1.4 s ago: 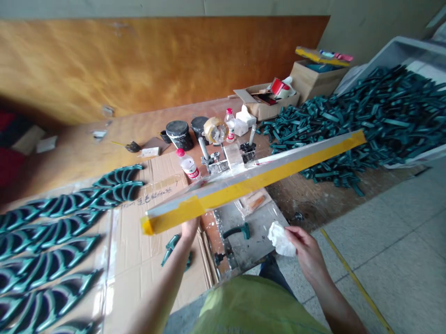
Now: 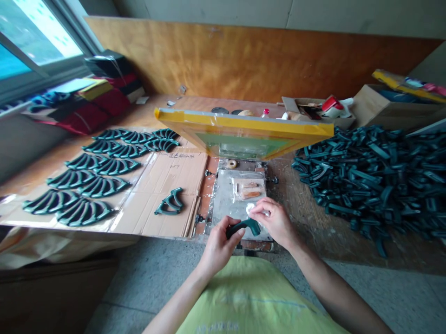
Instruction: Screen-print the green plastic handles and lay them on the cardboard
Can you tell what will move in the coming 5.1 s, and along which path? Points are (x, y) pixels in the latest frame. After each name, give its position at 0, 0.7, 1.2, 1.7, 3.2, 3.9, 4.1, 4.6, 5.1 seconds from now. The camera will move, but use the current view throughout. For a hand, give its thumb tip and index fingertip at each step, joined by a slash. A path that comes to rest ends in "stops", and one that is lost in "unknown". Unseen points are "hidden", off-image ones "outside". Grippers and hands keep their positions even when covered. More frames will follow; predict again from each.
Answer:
crumpled white tissue: (253, 211) (249, 224) (246, 218) (263, 223) hidden hidden hidden hidden hidden
green plastic handle: (243, 225) (239, 222) (240, 225) (236, 216) (254, 199) (277, 194) (281, 191) stops
left hand: (244, 230)/(241, 229) (241, 226)/(238, 226) (242, 229)/(239, 227) (235, 221)/(231, 220) (257, 197)/(253, 205) (290, 202)/(284, 196) (296, 198)/(289, 191) (286, 193)/(280, 194) (289, 195)/(281, 193)
right hand: (251, 209)/(253, 214) (249, 220)/(251, 226) (246, 219)/(242, 223) (258, 225)/(256, 228) (270, 147)/(270, 142) (290, 167)/(284, 161) (312, 168)/(308, 168) (320, 172)/(326, 175) unknown

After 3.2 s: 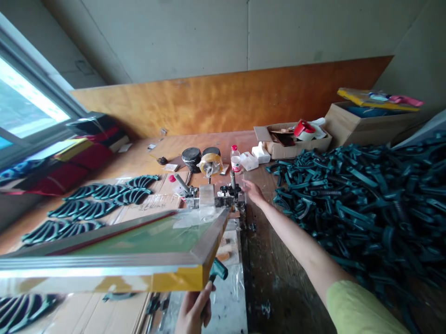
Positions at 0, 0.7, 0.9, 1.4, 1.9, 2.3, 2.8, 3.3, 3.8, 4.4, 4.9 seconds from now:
yellow-edged printing screen frame: (139, 243) (139, 243) (139, 243) (139, 243) (139, 243) (139, 243) (139, 243) (147, 307) (166, 304) (178, 295) (185, 290)
small ink-covered squeegee: (207, 196) (207, 196) (207, 196) (207, 196) (207, 196) (207, 196) (207, 196) (207, 196) (208, 220) (204, 258) (195, 254)
green plastic handle: (215, 276) (244, 286) (223, 314) (262, 246) (265, 244) (246, 275) stops
green plastic handle: hidden hidden hidden hidden hidden (214, 256) (197, 260) hidden hidden hidden hidden
left hand: (210, 281)/(212, 287) (249, 292)/(242, 278) (240, 307)/(237, 286) (263, 250)/(259, 248) (267, 252)/(260, 247) (201, 292)/(204, 296) (115, 276)/(132, 260) (82, 284)/(128, 267) (149, 295)/(162, 272) (150, 294)/(163, 273) (147, 296)/(160, 275)
right hand: (242, 187)/(242, 181) (251, 228)/(246, 217) (288, 213)/(285, 211) (303, 210)/(312, 212) unknown

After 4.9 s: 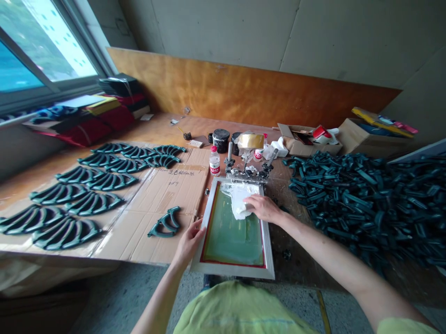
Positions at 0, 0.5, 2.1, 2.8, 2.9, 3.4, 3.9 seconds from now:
yellow-edged printing screen frame: (236, 227) (244, 195) (232, 164) (243, 166) (241, 193) (235, 227) (235, 226)
small ink-covered squeegee: (244, 204) (248, 169) (248, 169) (248, 169) (248, 169) (244, 187) (243, 201)
green plastic handle: hidden hidden (289, 208) (246, 214) (246, 213) hidden hidden
left hand: (206, 227)/(205, 220) (191, 181)/(203, 184) (178, 210)/(178, 220) (188, 160)/(201, 174) (188, 177)/(200, 187) (207, 227)/(204, 219) (207, 227)/(205, 221)
right hand: (248, 207)/(241, 203) (270, 184)/(269, 180) (287, 206)/(288, 205) (240, 218)/(238, 205) (245, 215)/(243, 204) (245, 192)/(243, 188) (251, 206)/(247, 208)

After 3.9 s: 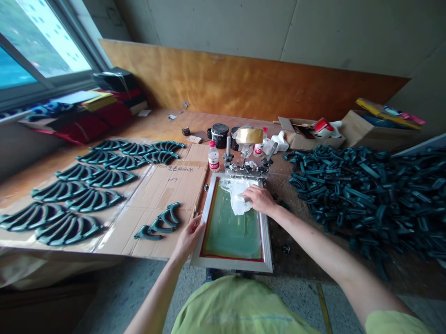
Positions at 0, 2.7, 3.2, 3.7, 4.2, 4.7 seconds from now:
yellow-edged printing screen frame: (234, 221) (250, 155) (235, 221) (234, 220) (234, 223) (242, 186)
small ink-covered squeegee: (242, 197) hidden (245, 176) (245, 203) (242, 188) (249, 165)
left hand: (205, 222)/(204, 216) (182, 148)/(199, 164) (205, 224)/(201, 213) (205, 224)/(204, 216) (206, 222)/(202, 214) (189, 171)/(200, 176)
right hand: (250, 201)/(246, 203) (251, 209)/(243, 204) (252, 182)/(250, 170) (254, 204)/(249, 208) (247, 194)/(241, 186) (270, 188)/(270, 187)

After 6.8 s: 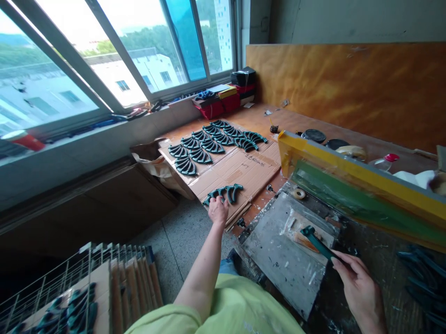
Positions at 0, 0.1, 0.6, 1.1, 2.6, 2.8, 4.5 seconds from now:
yellow-edged printing screen frame: (359, 190) (359, 190) (359, 190) (359, 190) (359, 190) (359, 190) (304, 226)
green plastic handle: (221, 193) (222, 193) (222, 193) (221, 192) (233, 149) stops
green plastic handle: (215, 196) (215, 196) (216, 196) (216, 196) (230, 148) stops
green plastic handle: (208, 200) (208, 201) (210, 202) (209, 202) (226, 148) stops
nested bunch of green plastic handles: (233, 193) (233, 191) (234, 191) (233, 192) (240, 154) stops
left hand: (227, 200)/(222, 198) (235, 197)/(230, 196) (238, 197)/(233, 196) (237, 199)/(226, 197) (240, 159)/(237, 153) (252, 174)/(251, 175) (266, 177)/(270, 188)

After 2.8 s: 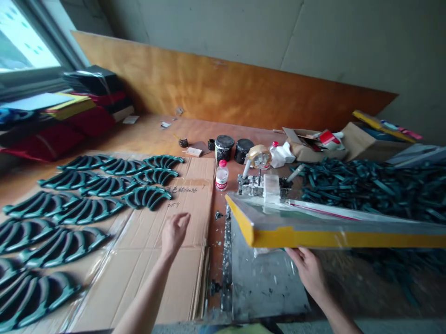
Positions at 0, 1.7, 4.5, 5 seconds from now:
yellow-edged printing screen frame: (328, 225) (301, 267) (332, 220) (332, 220)
green plastic handle: hidden hidden (337, 227) (275, 236)
left hand: (190, 218)/(189, 218) (224, 239)/(230, 238) unknown
right hand: (287, 248)/(285, 249) (301, 219)/(293, 209) (342, 228)/(334, 218) (277, 239)/(275, 237)

